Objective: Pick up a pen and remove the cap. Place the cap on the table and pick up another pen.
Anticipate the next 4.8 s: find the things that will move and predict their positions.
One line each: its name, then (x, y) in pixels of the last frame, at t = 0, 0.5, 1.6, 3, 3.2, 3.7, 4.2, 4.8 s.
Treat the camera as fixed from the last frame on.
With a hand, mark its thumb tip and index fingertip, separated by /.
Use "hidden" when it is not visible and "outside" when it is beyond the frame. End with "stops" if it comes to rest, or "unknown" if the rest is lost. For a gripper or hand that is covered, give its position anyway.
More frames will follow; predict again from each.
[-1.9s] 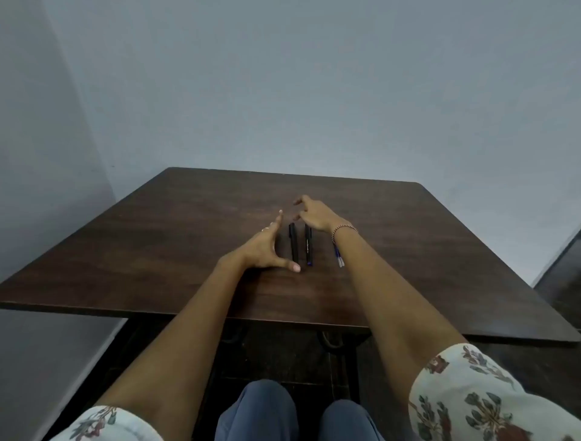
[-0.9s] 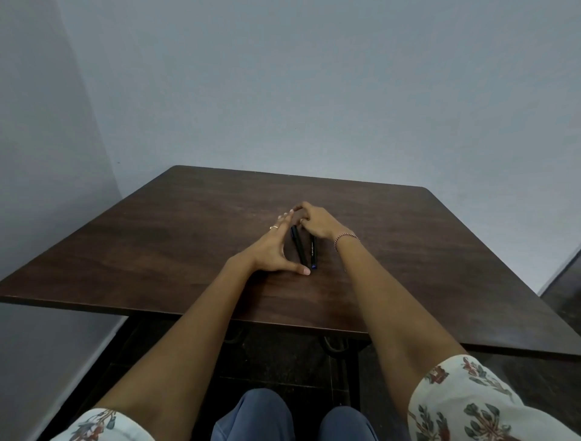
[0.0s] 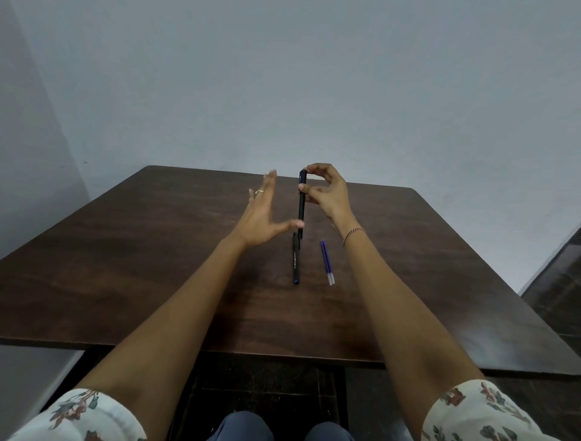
black pen barrel: (301, 213) (307, 218) (298, 212) (297, 203) (300, 206) (317, 200) (315, 202) (306, 216)
black pen cap: (303, 179) (298, 178) (283, 172) (269, 177) (268, 179) (271, 216) (276, 229) (276, 229)
black and blue pen tip section: hidden hidden hidden (286, 193) (289, 196) (307, 180) (304, 182) (293, 188)
left hand: (305, 217)/(275, 170) (297, 189)/(290, 178) (288, 183)/(298, 178) (277, 185)/(276, 183) (274, 185)/(272, 182) (274, 219)/(265, 212) (278, 213)/(262, 212) (289, 190)/(291, 181)
right hand: (298, 188)/(309, 172) (300, 188)/(305, 171) (291, 194)/(285, 194) (298, 202)/(295, 210) (299, 203)/(297, 211) (314, 192)/(308, 197) (311, 193)/(302, 194) (301, 196)/(290, 213)

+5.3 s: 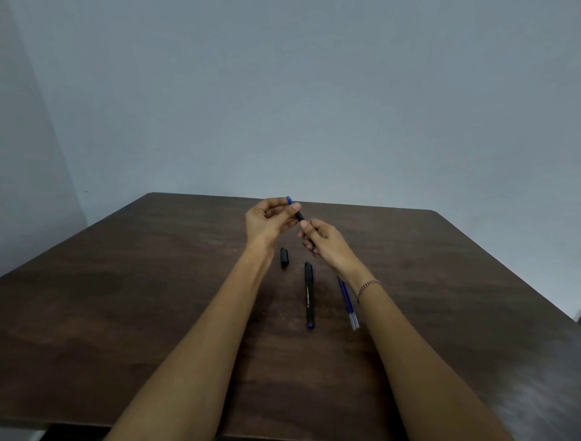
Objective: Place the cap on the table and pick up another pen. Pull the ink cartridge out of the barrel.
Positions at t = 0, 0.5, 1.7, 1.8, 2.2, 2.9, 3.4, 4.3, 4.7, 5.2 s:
black pen barrel: (308, 233) (312, 241) (303, 244) (304, 245) (302, 244) (304, 243) (304, 243) (308, 243) (311, 241) (313, 234)
black and blue pen tip section: (294, 207) (301, 203) (294, 204) (296, 205) (294, 204) (296, 204) (289, 205) (278, 203) (261, 202) (262, 253)
dark ink cartridge: hidden hidden hidden hidden hidden hidden hidden (290, 217) (295, 214) (300, 202)
left hand: (298, 206)/(292, 202) (300, 211)/(297, 200) (289, 199)/(295, 187) (290, 202)/(297, 186) (298, 200)/(300, 196) (295, 199)/(297, 192) (292, 201)/(288, 193) (280, 191)/(273, 193) (266, 193)/(257, 194) (271, 242)/(256, 243)
right hand: (301, 221)/(299, 238) (307, 223)/(294, 230) (293, 234)/(292, 229) (293, 235)/(292, 230) (290, 237)/(293, 231) (292, 237)/(295, 230) (293, 238)/(292, 211) (296, 238)/(294, 222) (301, 236)/(297, 221) (303, 228)/(302, 210)

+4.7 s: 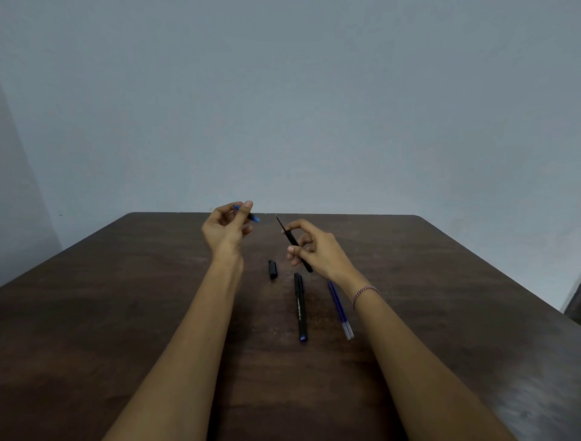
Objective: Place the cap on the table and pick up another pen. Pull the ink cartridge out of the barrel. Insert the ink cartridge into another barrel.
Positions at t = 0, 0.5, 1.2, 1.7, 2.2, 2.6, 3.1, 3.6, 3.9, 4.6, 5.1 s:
black pen barrel: (299, 251) (301, 243) (299, 242) (298, 244) (299, 249) (299, 253) (304, 250) (311, 244) (308, 245) (303, 235) (295, 234)
black and blue pen tip section: (246, 214) (249, 267) (246, 277) (246, 277) (246, 277) (246, 277) (246, 277) (246, 277) (246, 277) hidden hidden
dark ink cartridge: (281, 225) (286, 212) (285, 210) (281, 212) (266, 214) (254, 212) (226, 238) (216, 293) (211, 299) (210, 304) (210, 304)
left hand: (251, 205)/(241, 206) (259, 255)/(243, 257) (267, 221)/(260, 226) (284, 217)/(282, 217) (255, 204)/(254, 204) (240, 202)/(238, 201) (217, 213)/(218, 214) (214, 278)/(212, 268) (218, 284)/(210, 273) (306, 244)/(299, 237) (298, 242)/(290, 236)
right hand: (289, 247)/(284, 231) (290, 238)/(289, 220) (290, 241)/(290, 218) (289, 243)/(293, 219) (289, 250)/(289, 233) (290, 253)/(287, 237) (296, 250)/(296, 236) (300, 241)/(305, 227) (298, 241)/(303, 227) (298, 232)/(305, 215) (334, 277)/(337, 274)

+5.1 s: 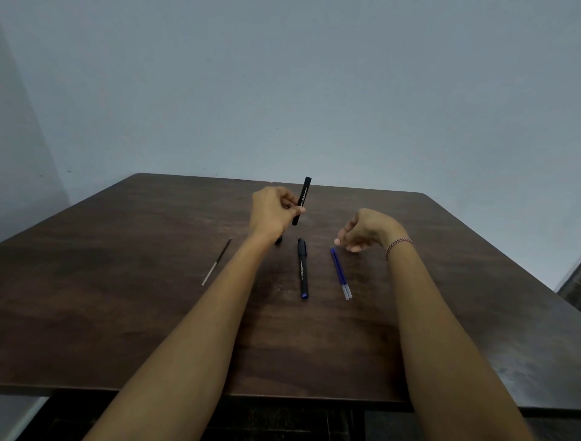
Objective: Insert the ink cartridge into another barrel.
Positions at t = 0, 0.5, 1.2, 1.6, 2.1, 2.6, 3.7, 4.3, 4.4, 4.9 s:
blue ink cartridge: (342, 272) (342, 272) (355, 274) (362, 269) (347, 213) (354, 169) (348, 170) (349, 171) (345, 174) (327, 179)
right hand: (337, 244)/(339, 242) (334, 250)/(337, 243) (346, 251)/(348, 244) (344, 244)/(345, 244) (352, 185)/(348, 176) (378, 151)/(384, 143) (374, 154)/(379, 144) (373, 156)/(377, 146) (367, 158)/(372, 147) (340, 165)/(339, 163)

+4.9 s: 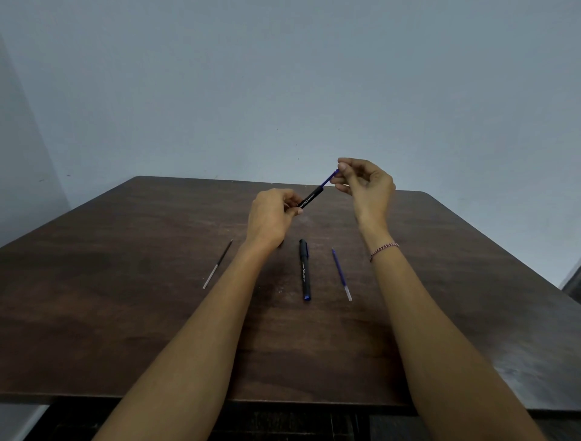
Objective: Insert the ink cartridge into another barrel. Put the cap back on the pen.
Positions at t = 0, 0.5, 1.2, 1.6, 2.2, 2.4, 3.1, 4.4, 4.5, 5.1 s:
black pen barrel: (305, 203) (303, 200) (261, 185) (261, 184) (277, 193) (287, 204) (296, 215) stops
black and blue pen tip section: hidden hidden (253, 243) (275, 227) (307, 203) (330, 185) (339, 176) (322, 185) stops
blue ink cartridge: (329, 179) (327, 180) (271, 155) (272, 154) (292, 166) (305, 178) (319, 193) hidden hidden hidden
left hand: (299, 210)/(301, 202) (295, 206)/(300, 198) (256, 193)/(256, 189) (257, 193)/(255, 189) (273, 203)/(273, 199) (280, 212)/(281, 209) (288, 222)/(289, 216) (290, 218)/(292, 212) (291, 219)/(293, 212) (295, 220)/(294, 212)
right hand: (341, 164)/(340, 162) (339, 169)/(336, 167) (262, 230)/(260, 227) (251, 243)/(258, 242) (305, 204)/(319, 184) (326, 187)/(337, 173) (340, 175)/(348, 167) (322, 185)/(328, 173) (323, 184)/(329, 174) (328, 186)/(331, 168)

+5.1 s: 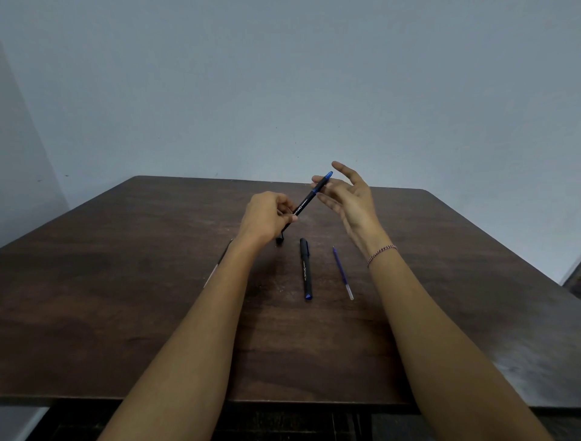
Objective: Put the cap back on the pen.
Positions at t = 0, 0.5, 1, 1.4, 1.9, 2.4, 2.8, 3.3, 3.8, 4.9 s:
black pen barrel: (298, 211) (300, 214) (304, 215) (304, 216) (305, 216) stops
left hand: (295, 218)/(294, 210) (299, 222)/(299, 215) (302, 224)/(301, 216) (303, 224)/(302, 217) (304, 224)/(302, 217) (306, 223)/(305, 216) (305, 226)/(304, 217) (306, 225)/(304, 217) (307, 226)/(305, 217) (310, 227)/(307, 217)
right hand: (328, 184)/(330, 166) (325, 186)/(318, 175) (333, 179)/(326, 171) (330, 180)/(330, 169) (329, 181)/(327, 174) (335, 176)/(326, 172) (329, 178)/(331, 181) (319, 193)/(328, 169) (323, 181)/(324, 175) (320, 190)/(334, 167)

